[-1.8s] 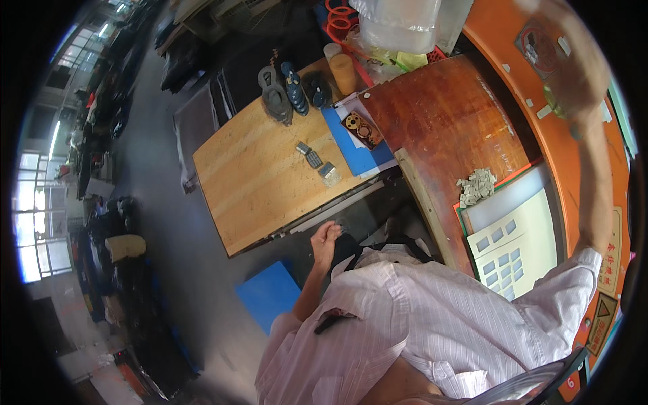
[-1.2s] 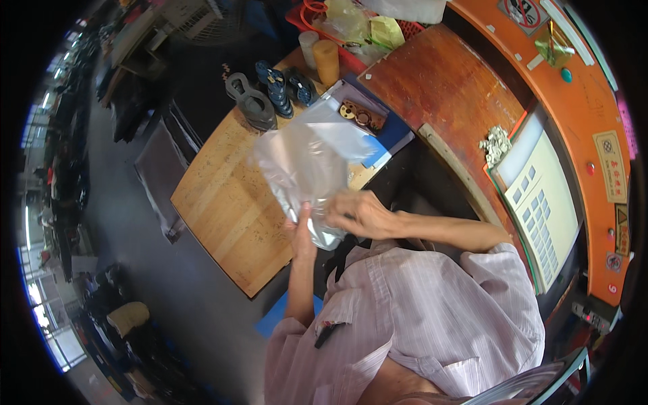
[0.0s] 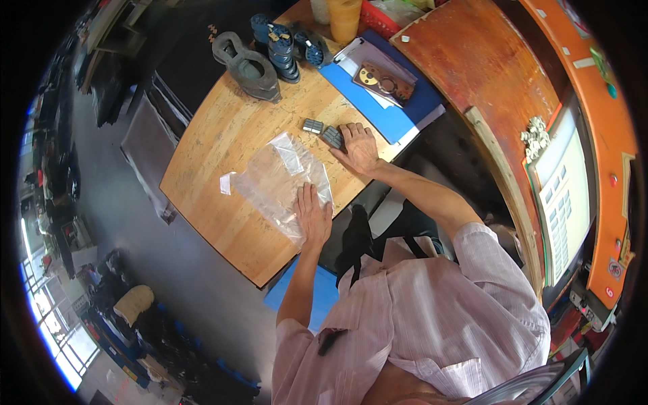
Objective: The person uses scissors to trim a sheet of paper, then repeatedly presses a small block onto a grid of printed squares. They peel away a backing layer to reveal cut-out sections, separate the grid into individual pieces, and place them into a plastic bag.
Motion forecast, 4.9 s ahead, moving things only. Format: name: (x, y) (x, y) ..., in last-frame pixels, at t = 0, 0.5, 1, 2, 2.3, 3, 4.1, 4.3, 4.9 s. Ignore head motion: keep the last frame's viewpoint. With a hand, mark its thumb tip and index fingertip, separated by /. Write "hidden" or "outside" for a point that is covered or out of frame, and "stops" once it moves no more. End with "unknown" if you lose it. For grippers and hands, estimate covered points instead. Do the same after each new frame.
clear plastic bag: (283, 184) (288, 171) (292, 170) (288, 176) (288, 176) (288, 176) (290, 172) stops
black marker pen: (327, 342) (327, 342) (327, 342) (353, 236) (374, 219) (390, 152) (301, 170) (307, 173) (318, 174)
dark gray gridded block: (332, 137) (327, 131) (345, 120) stops
left hand: (328, 204)/(312, 185) (333, 188)/(313, 171) (314, 212)/(297, 198) (336, 218)/(343, 222) (350, 233)/(353, 235) (302, 232)/(307, 235) (292, 204)/(288, 198) stops
right hand: (334, 151)/(343, 127) (324, 138)/(325, 115) (310, 270)/(307, 261) (353, 240)/(356, 234) (368, 214)/(370, 216) (375, 147)/(374, 155) (286, 174)/(291, 170) (290, 176)/(295, 174) (298, 182)/(301, 180)

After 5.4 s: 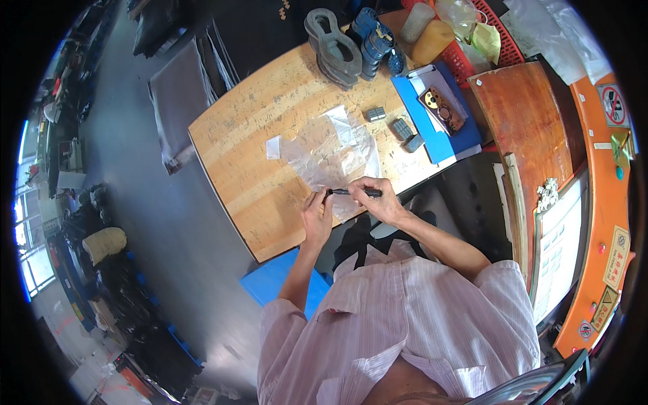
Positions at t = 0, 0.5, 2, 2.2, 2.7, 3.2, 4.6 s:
clear plastic bag: (330, 157) (330, 157) (330, 157) (330, 157) (273, 152) (312, 164) (337, 201)
black marker pen: (358, 191) (375, 210) (336, 347) (337, 329) (338, 323) stops
left hand: (330, 199)/(328, 188) (358, 225)/(354, 221) (343, 228)/(344, 225) (352, 227)/(353, 224) (310, 178)/(295, 166) (348, 195)/(342, 177) (336, 200)/(342, 202)
right hand: (352, 191)/(350, 192) (369, 208)/(372, 215) (345, 354)/(346, 339) (349, 339)/(343, 327) (358, 218)/(359, 214) (378, 190)/(379, 193) (373, 149)/(374, 152)

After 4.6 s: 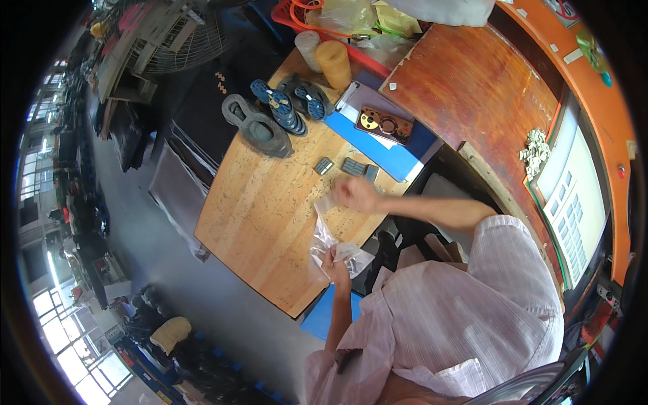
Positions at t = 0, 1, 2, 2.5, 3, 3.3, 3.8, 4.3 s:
clear plastic bag: (334, 248) (339, 268) (318, 269) (317, 271) (312, 275) (317, 261) (337, 237) (330, 245)
small blue shoe sole piece: (312, 102) (288, 185) stops
left hand: (333, 247)/(340, 245) (335, 261)/(344, 259) (316, 261)/(323, 264) (309, 273)/(313, 267) (323, 271)/(316, 264) (314, 263)/(318, 259) (328, 248)/(333, 245) (329, 248)/(331, 243)
right hand: (339, 195)/(343, 195) (305, 193)/(299, 176) (346, 274)/(335, 271) (313, 264)/(316, 258) (316, 268)/(321, 262) (324, 255)/(332, 251) (340, 236)/(343, 236) (340, 245)/(341, 237)

